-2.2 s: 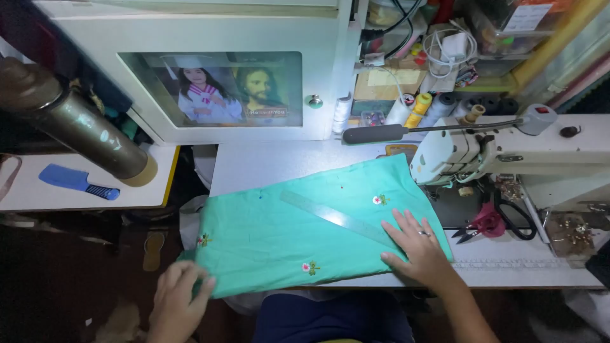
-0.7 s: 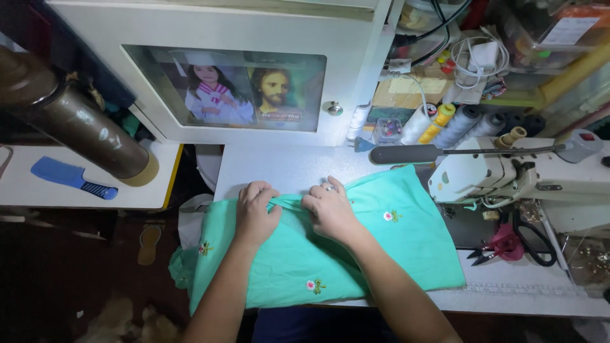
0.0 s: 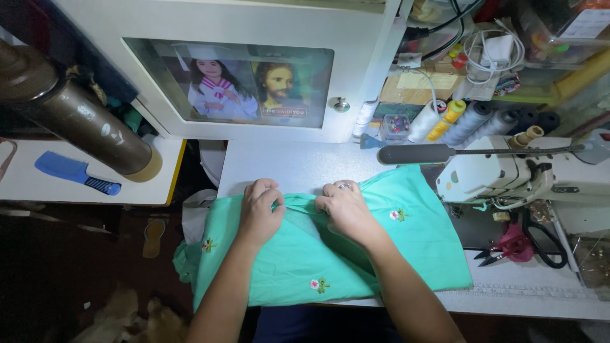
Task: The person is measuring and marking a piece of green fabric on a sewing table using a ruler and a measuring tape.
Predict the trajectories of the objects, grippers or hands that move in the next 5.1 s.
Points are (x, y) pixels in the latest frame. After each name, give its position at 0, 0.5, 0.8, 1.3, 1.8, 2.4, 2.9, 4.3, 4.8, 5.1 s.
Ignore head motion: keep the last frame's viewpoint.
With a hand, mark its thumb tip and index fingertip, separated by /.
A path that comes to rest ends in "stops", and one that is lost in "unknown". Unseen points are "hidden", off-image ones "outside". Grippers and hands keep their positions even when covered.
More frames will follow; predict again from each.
green embroidered fabric: (329, 246) (331, 240) (320, 236) (332, 235) stops
larger yellow tailor's chalk: hidden hidden hidden hidden hidden hidden hidden (556, 223) (546, 235) (516, 232)
black-handled shears: (543, 241) (543, 241) (543, 241) (543, 241) (543, 241) (543, 241) (543, 241) (543, 241) (539, 221) (513, 219)
pink-handled scissors: (516, 245) (516, 245) (516, 245) (516, 245) (521, 239) (525, 246) (525, 246) (525, 246) (525, 247) (495, 242)
red thread snips: (491, 255) (491, 255) (491, 255) (491, 255) (511, 264) (556, 252) stops
left hand: (280, 209)/(279, 205) (273, 196)/(273, 190) (274, 188)/(274, 186) (314, 199)/(312, 180) (354, 222)/(345, 190) stops
right hand: (332, 216)/(324, 214) (339, 195)/(332, 175) (393, 252)/(384, 246) (498, 287)/(489, 275) (499, 264)/(486, 248) (526, 215)/(526, 204) (517, 189)/(511, 172) (559, 242)/(549, 226) (535, 247)/(539, 239) (496, 250)/(506, 231)

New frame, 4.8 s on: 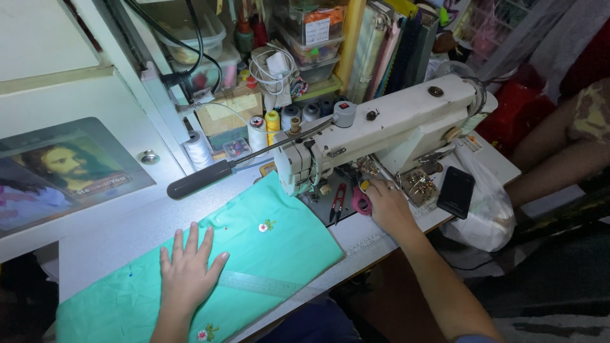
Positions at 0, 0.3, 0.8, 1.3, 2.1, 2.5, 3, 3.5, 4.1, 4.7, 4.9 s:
small yellow tailor's chalk: hidden hidden hidden hidden hidden hidden hidden hidden hidden (377, 229) (331, 260)
larger yellow tailor's chalk: (365, 186) (349, 193) (379, 186) stops
black-handled shears: (356, 178) (344, 185) (354, 202) stops
pink-handled scissors: (361, 201) (344, 207) (337, 208) stops
left hand: (226, 254)/(210, 229) (226, 254)/(209, 229) (226, 254)/(209, 228) (226, 253)/(210, 228) (226, 253)/(210, 228) (226, 254)/(210, 229) (227, 255)/(211, 233) (225, 257)/(207, 231) (230, 251)/(213, 227) (211, 246)/(200, 226) (212, 276)/(188, 255)
right hand: (370, 198)/(369, 190) (351, 213)/(349, 195) (391, 200)/(383, 192) (380, 191)/(378, 189) (381, 173)/(374, 171) (390, 187)/(386, 186) (385, 187)/(385, 183) (386, 191)/(383, 190) (440, 186)/(448, 185) (375, 232)/(384, 228) (329, 267)/(334, 259)

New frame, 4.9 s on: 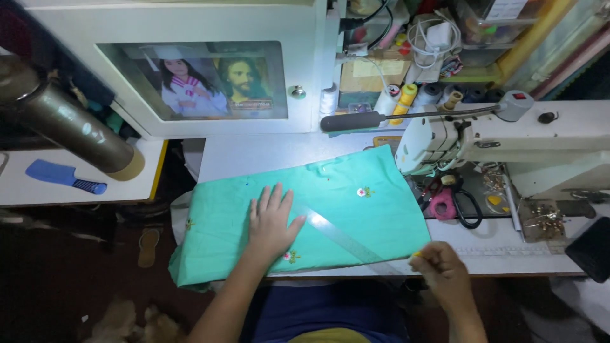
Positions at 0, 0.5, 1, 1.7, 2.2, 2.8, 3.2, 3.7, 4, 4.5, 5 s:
clear plastic ruler: (348, 242) (323, 233) (290, 216) (290, 216) (304, 225) (273, 236) (255, 243) (257, 231) (246, 239) stops
left hand: (303, 217)/(290, 191) (253, 192)/(245, 174) (247, 195)/(237, 171) (232, 190)/(238, 175) (239, 180)/(237, 171) (244, 212)/(238, 195) (259, 229)/(251, 202) (242, 211)/(241, 198) (244, 216)/(237, 191) (262, 226)/(253, 200) (258, 226)/(255, 199)
right hand: (413, 261)/(422, 255) (355, 252)/(354, 257) (304, 210)/(304, 207) (268, 188)/(255, 186) (324, 236)/(334, 231) (299, 239)/(306, 245) (277, 246)/(284, 250) (275, 238)/(279, 242) (264, 240)/(270, 245) (270, 243)/(275, 239) (272, 251)/(274, 234)

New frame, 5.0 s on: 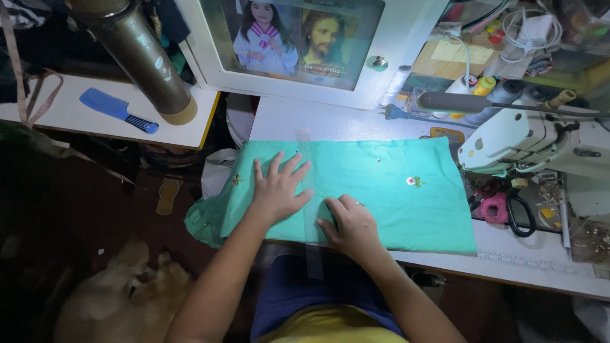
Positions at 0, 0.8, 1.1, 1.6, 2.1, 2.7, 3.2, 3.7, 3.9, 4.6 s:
small yellow tailor's chalk: hidden hidden hidden (343, 196) (317, 173) hidden hidden hidden hidden hidden
left hand: (310, 193)/(308, 167) (309, 201)/(308, 165) stops
right hand: (322, 220)/(327, 204) (342, 243)/(331, 232) (358, 211)/(346, 198) (343, 201)/(342, 196) (314, 177)/(316, 174) (316, 171)/(315, 168) (315, 172)/(317, 169) (316, 160)/(316, 161) (314, 149)/(314, 148) (314, 189)/(318, 189)

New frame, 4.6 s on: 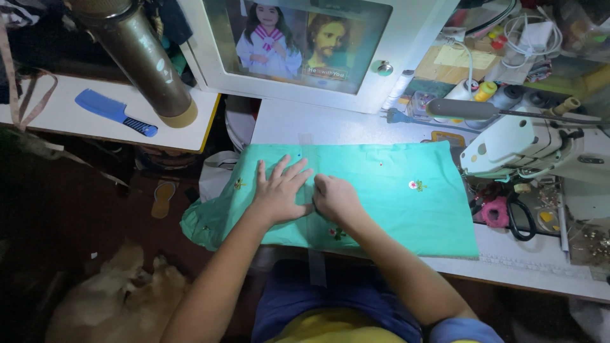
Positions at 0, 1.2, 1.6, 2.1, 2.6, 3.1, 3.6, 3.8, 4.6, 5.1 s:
clear plastic ruler: (314, 210) (314, 207) (313, 209) (312, 209) (304, 201) stops
left hand: (315, 209)/(310, 173) (315, 209)/(317, 177) (316, 210)/(317, 176) (313, 210)/(315, 177) (313, 209)/(315, 176) (310, 205)/(312, 167) (308, 195)/(303, 159) (305, 188)/(293, 155) (269, 149)/(266, 129) (260, 147)/(253, 148)
right hand: (318, 193)/(322, 192) (318, 230)/(317, 226) (329, 275)/(329, 277) (489, 242)/(487, 236) (498, 241)/(501, 235) (443, 245)/(441, 231) (449, 245)/(446, 230) (454, 247)/(451, 233) (331, 230)/(315, 195) (328, 225)/(312, 191)

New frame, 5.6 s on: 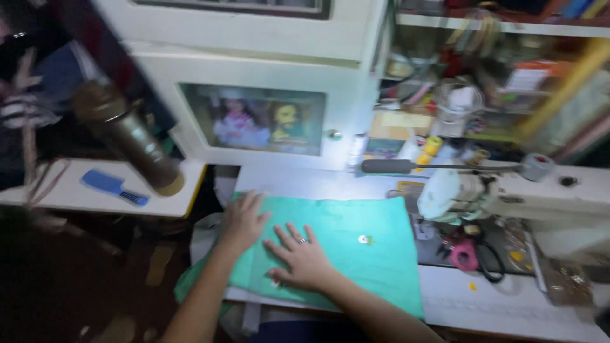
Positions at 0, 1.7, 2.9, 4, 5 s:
pink measuring tape: (44, 177) (44, 177) outside outside (330, 306)
left hand: (270, 214)/(264, 196) (74, 171)/(67, 167) outside (325, 341)/(324, 297) (261, 246)/(270, 234)

